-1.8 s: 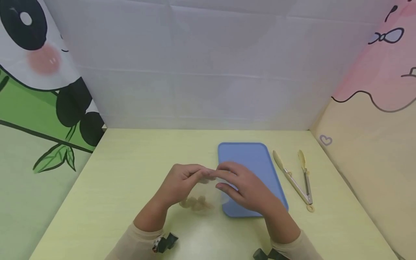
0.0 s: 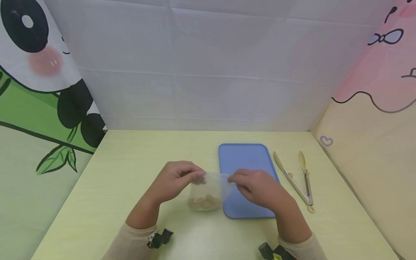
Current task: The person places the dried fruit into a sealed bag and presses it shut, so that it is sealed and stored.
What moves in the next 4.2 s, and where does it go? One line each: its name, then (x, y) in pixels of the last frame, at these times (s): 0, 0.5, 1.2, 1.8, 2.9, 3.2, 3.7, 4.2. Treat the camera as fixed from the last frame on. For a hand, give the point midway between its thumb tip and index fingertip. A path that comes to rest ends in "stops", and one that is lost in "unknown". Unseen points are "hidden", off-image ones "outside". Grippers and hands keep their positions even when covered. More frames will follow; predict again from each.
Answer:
left hand: (198, 176) (193, 173) (188, 175) (197, 181) (188, 177) (182, 176) (182, 179) (186, 176)
right hand: (227, 182) (229, 178) (222, 176) (207, 181) (213, 177) (217, 174) stops

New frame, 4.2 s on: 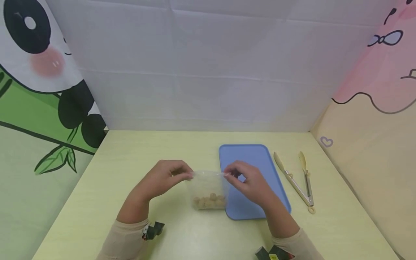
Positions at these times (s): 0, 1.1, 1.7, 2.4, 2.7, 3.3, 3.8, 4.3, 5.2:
clear zip bag of dried fruit: (209, 191) (208, 194) (208, 195) (209, 197) (208, 198) (209, 200) (209, 198) (208, 194) (203, 199)
left hand: (187, 176) (191, 181) (192, 182) (196, 187) (199, 186) (203, 188) (198, 186) (190, 180) (175, 181)
right hand: (219, 175) (213, 181) (213, 182) (209, 185) (207, 186) (206, 187) (210, 185) (218, 180) (218, 180)

